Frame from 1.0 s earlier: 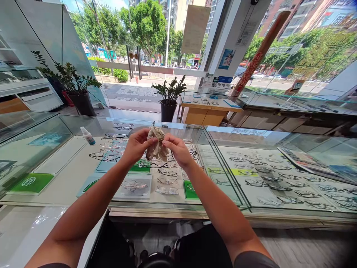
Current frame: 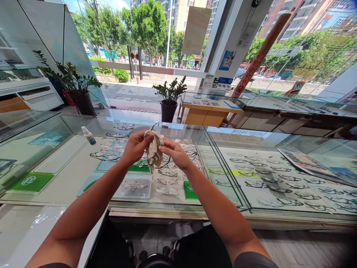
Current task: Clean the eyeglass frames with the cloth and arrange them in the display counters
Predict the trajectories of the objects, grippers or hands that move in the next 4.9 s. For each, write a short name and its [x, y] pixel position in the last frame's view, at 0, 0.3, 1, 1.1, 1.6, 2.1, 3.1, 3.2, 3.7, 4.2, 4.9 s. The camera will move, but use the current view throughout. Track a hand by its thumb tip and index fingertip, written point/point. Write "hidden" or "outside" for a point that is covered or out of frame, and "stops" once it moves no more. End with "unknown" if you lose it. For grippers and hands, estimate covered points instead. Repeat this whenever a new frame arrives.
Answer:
thin metal-framed eyeglasses: [158, 143] [160, 141] [157, 142] [157, 142] [164, 137] [163, 136] [162, 140] [162, 140] [157, 137] [164, 92] [170, 87]
beige cleaning cloth: [154, 147] [156, 145] [152, 146] [152, 145] [146, 140] [145, 143] hidden hidden [132, 136] [124, 96] [130, 92]
left hand: [156, 134]/[154, 143] [162, 143]/[158, 139] [157, 135]/[149, 143] [156, 134]/[149, 142] [145, 128]/[139, 132] [143, 138]/[147, 134] [162, 146]/[156, 128] [162, 146]/[154, 128] [154, 134]/[140, 123] [157, 100]/[140, 81] [164, 98]/[147, 81]
right hand: [158, 147]/[158, 152] [160, 145]/[161, 152] [158, 146]/[161, 152] [160, 145]/[162, 151] [170, 136]/[169, 140] [171, 135]/[169, 139] [164, 142]/[165, 146] [166, 139]/[165, 144] [164, 141]/[170, 130] [180, 103]/[188, 84] [191, 103]/[199, 85]

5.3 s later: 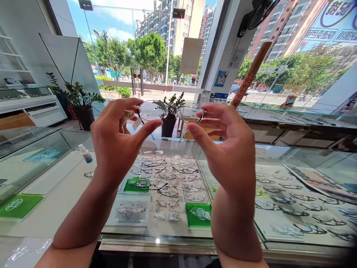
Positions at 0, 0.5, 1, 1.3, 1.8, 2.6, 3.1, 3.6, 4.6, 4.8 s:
left hand: [162, 122]/[145, 105] [163, 123]/[145, 103] [166, 125]/[149, 104] [165, 123]/[148, 104] [166, 124]/[148, 106] [165, 124]/[149, 102] [164, 121]/[146, 97] [165, 122]/[145, 101] [164, 122]/[144, 100] [160, 119]/[144, 98]
right hand: [190, 126]/[197, 107] [190, 122]/[203, 108] [191, 124]/[201, 107] [192, 123]/[202, 108] [191, 124]/[198, 107] [191, 124]/[197, 108] [194, 123]/[198, 106] stops

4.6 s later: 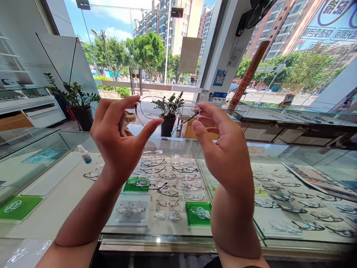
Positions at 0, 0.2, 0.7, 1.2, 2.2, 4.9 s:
left hand: [163, 121]/[143, 100] [159, 119]/[142, 98] [160, 119]/[144, 97] [156, 118]/[136, 89] [156, 116]/[134, 90] [159, 120]/[133, 90]
right hand: [194, 122]/[192, 105] [194, 121]/[194, 104] [192, 121]/[194, 105] [191, 119]/[194, 94] [202, 111]/[193, 99] unknown

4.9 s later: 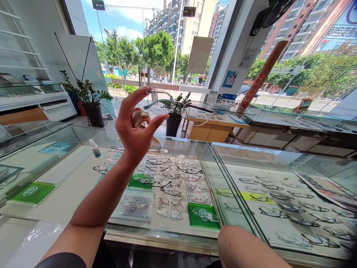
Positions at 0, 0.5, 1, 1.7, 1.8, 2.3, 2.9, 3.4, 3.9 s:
thin metal-framed eyeglasses: [180, 109] [180, 109] [178, 110] [184, 125] [184, 127] [188, 129] [181, 128] [164, 113] [140, 130]
beige cleaning cloth: [141, 120] [134, 120] [138, 123] [150, 130] [151, 131] [152, 132] [156, 139] [143, 132] [120, 139]
left hand: [170, 119]/[147, 90] [167, 119]/[139, 86] [170, 119]/[145, 88] [180, 136]/[172, 101] [179, 136]/[172, 102] [179, 126]/[171, 127] [182, 136]/[178, 138] [166, 121]/[159, 126] [138, 129]/[137, 128]

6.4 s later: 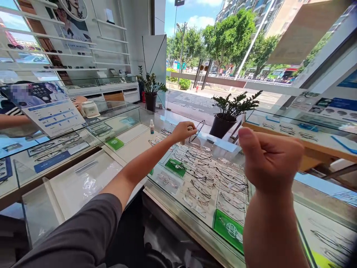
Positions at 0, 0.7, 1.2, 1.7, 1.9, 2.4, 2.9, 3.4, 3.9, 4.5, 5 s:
thin metal-framed eyeglasses: [196, 131] [208, 149] [208, 148] [207, 149] [209, 150] [207, 148] [200, 139] [207, 144] [220, 143] [234, 146] [239, 145]
beige cleaning cloth: [184, 140] [196, 147] [197, 147] [196, 155] [200, 151] [200, 156] [202, 150] [202, 154] [201, 153] [141, 148] [139, 143]
left hand: [196, 130]/[194, 132] [212, 150]/[204, 151] [210, 149]/[205, 151] [209, 150]/[204, 153] [211, 151]/[203, 154] [210, 151]/[203, 153] [204, 140]/[199, 143] [209, 148]/[204, 150] [183, 133]/[177, 140] [145, 134]/[138, 136] unknown
right hand: [238, 129]/[257, 158] [210, 151]/[210, 154] [210, 151]/[210, 155] [225, 148]/[237, 148] [213, 150]/[227, 147] [219, 152]/[226, 146] [219, 159]/[220, 149] [200, 153]/[202, 146] [211, 150]/[209, 145] [220, 149]/[217, 146] [222, 149]/[219, 146]

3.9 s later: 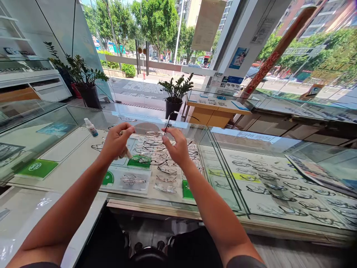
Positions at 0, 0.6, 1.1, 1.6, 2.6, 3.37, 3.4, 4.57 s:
thin metal-framed eyeglasses: [169, 127] [180, 125] [183, 124] [182, 125] [161, 135] [171, 129] stops
beige cleaning cloth: [125, 152] [67, 167] [59, 160] stops
small spray bottle: [91, 127] [91, 127] [98, 122] [104, 117] [152, 135] [154, 136] [154, 137] hidden
left hand: [129, 127]/[126, 136] [85, 141]/[75, 147] unknown
right hand: [163, 136]/[160, 132] [170, 132]/[167, 130] [172, 131]/[169, 129] [173, 131]/[170, 129] [160, 137]/[159, 143] [168, 131]/[165, 135] [169, 131]/[166, 134] [173, 128]/[170, 130]

